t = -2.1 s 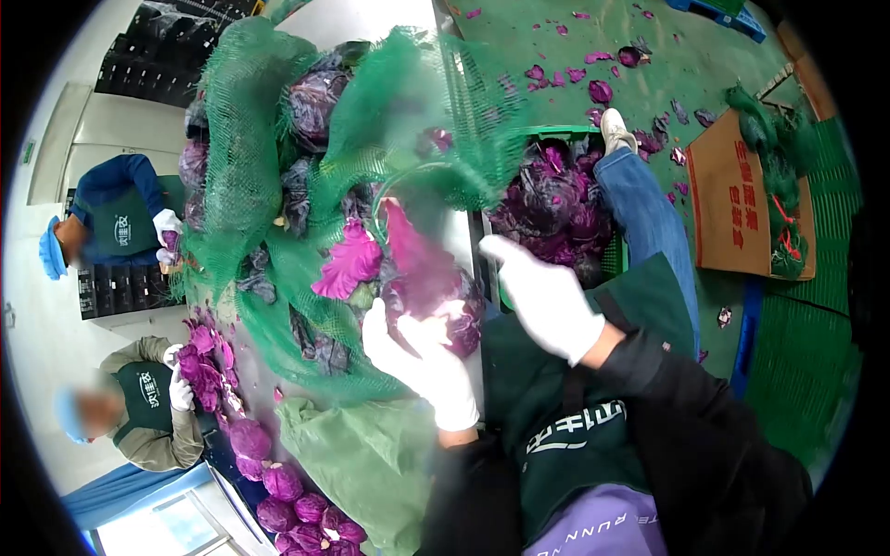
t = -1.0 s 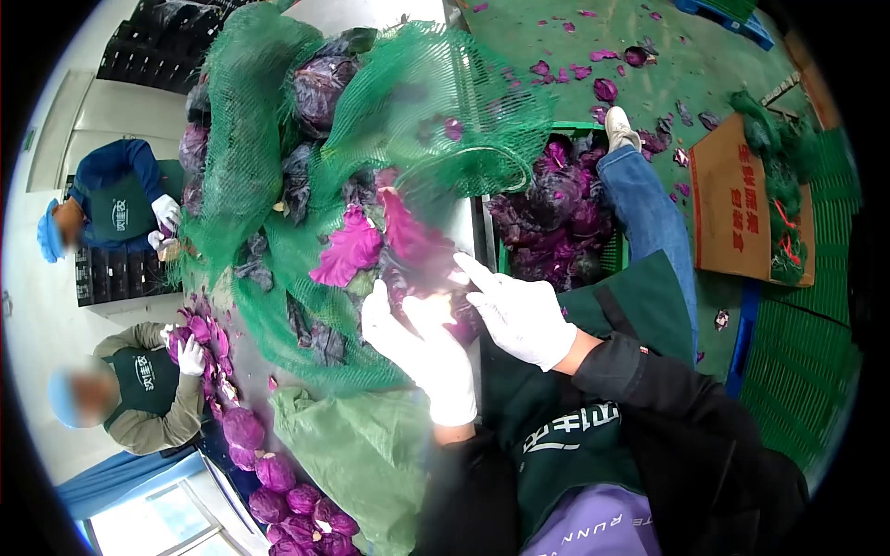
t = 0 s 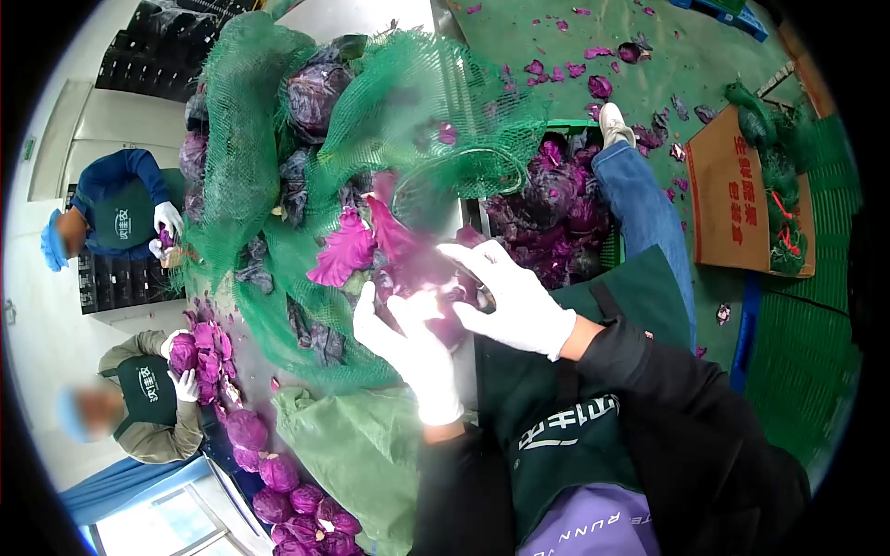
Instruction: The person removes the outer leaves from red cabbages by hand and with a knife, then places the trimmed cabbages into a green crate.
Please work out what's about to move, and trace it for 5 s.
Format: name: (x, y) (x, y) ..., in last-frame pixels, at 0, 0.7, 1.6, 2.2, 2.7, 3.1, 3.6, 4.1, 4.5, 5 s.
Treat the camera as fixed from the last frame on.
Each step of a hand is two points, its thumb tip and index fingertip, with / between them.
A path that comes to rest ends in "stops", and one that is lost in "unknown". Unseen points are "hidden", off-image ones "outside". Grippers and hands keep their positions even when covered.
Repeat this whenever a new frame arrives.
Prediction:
red cabbage: (428, 295) (422, 286) (403, 281) (399, 273) (399, 281) (392, 273) (395, 270) (401, 279) stops
knife with dark handle: (478, 216) (450, 223) (387, 279) (418, 225) (418, 201) (382, 267) (370, 250) (397, 229) (418, 213) (445, 195)
left hand: (396, 300)/(367, 288) (379, 270)/(367, 252) (350, 261)/(344, 238) (448, 287)/(355, 264) (444, 299)/(345, 271) (442, 296)/(343, 268) (434, 291)/(342, 256) (446, 307)/(359, 266) (440, 307)/(350, 262) (435, 308)/(341, 275)
right hand: (460, 311)/(445, 247) (457, 275)/(461, 249) (429, 284)/(399, 257) (420, 259)/(409, 219) (446, 228)/(433, 195) (416, 268)/(373, 219) (399, 247)/(367, 214) (418, 179)/(421, 162) (429, 263)/(422, 224) (441, 239)/(443, 214)

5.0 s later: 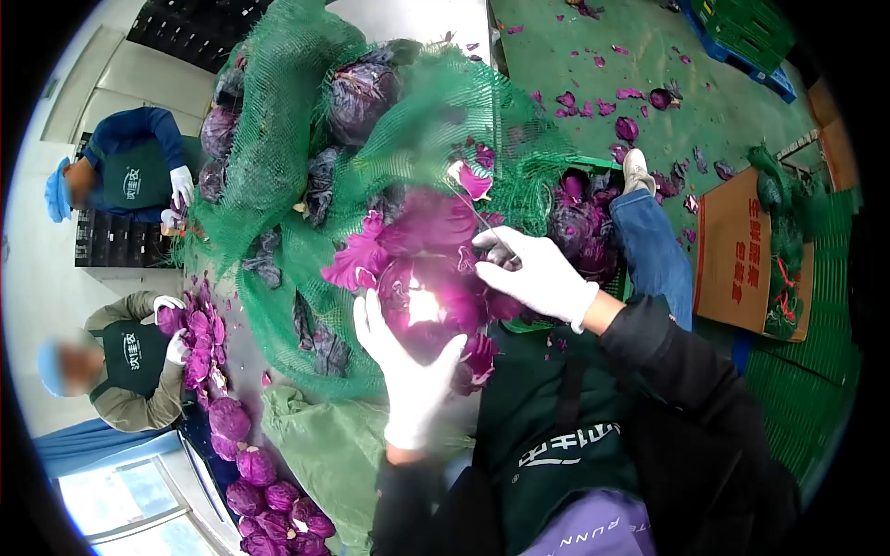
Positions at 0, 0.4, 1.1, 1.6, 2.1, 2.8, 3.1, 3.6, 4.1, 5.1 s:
red cabbage: (430, 303) (415, 311) (441, 280) (442, 280) (446, 294) (448, 288) (448, 279) (440, 271) (425, 279) (410, 283)
knife with dark handle: (487, 229) (526, 222) (440, 259) (447, 182) (445, 182) (467, 248) (478, 237) hidden hidden hidden
crinkled purple cabbage leaf: (480, 285) (503, 292) (511, 283) (519, 275) (519, 275) hidden hidden hidden hidden hidden
large purple cabbage leaf: hidden hidden hidden hidden hidden hidden hidden (476, 236) (513, 231) (489, 261)
left hand: (459, 339)/(370, 293) (426, 316)/(364, 299) (476, 318)/(388, 250) (471, 314)/(397, 245) (464, 328)/(393, 265) (472, 324)/(401, 257) (471, 317)/(401, 249) (438, 315)/(388, 235) (416, 276)/(379, 243) (388, 276)/(368, 246)
right hand: (478, 274)/(481, 247) (521, 269)/(520, 259) (472, 284)/(453, 239) (467, 205)/(474, 197) (458, 224)/(473, 202) (492, 288)/(469, 238) (491, 266)/(471, 229) (489, 236)/(476, 200) (538, 230)/(528, 189) (508, 236)/(508, 197)

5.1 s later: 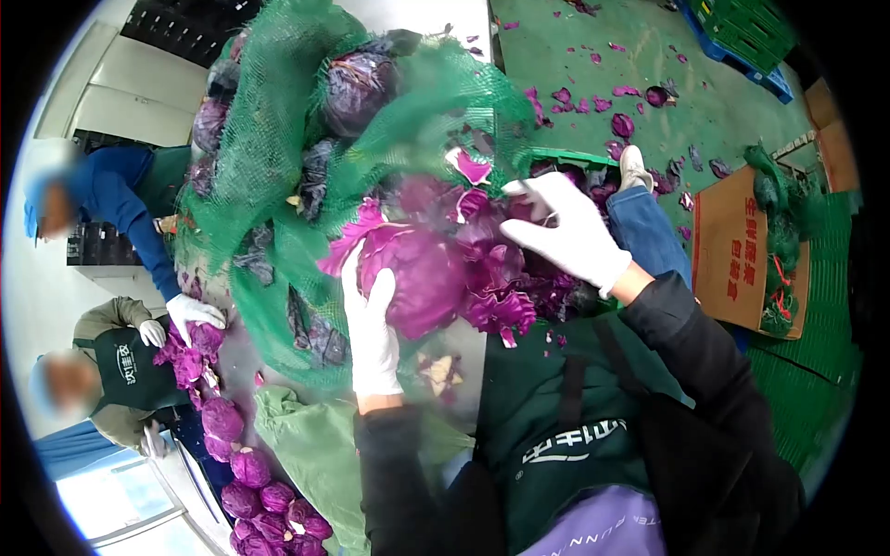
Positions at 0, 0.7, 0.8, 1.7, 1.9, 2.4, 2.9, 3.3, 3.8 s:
red cabbage: (410, 279) (427, 285) (436, 282) (450, 278) (449, 267) (447, 297) (437, 323) (366, 329) (385, 311)
knife with dark handle: hidden (494, 204) (492, 228) (428, 249) (448, 194) (436, 219) (442, 265) (456, 249) (484, 237)
broad purple cabbage leaf: hidden hidden hidden hidden hidden hidden (469, 245) (447, 270) (466, 262)
left hand: (388, 272)/(365, 241) (449, 300)/(383, 266) (467, 302)/(396, 264) (491, 294)/(404, 247) (488, 286)/(405, 243) (486, 321)/(413, 278) (479, 349)/(407, 315) (353, 367)/(319, 321) (415, 346)/(360, 307)
right hand: (512, 231)/(512, 191) (506, 248)/(496, 210) (486, 272)/(473, 215) (470, 237)/(469, 220) (467, 201)/(472, 192) (466, 227)/(459, 207) (447, 279)/(426, 254) (449, 268)/(435, 220) (462, 260)/(445, 206)

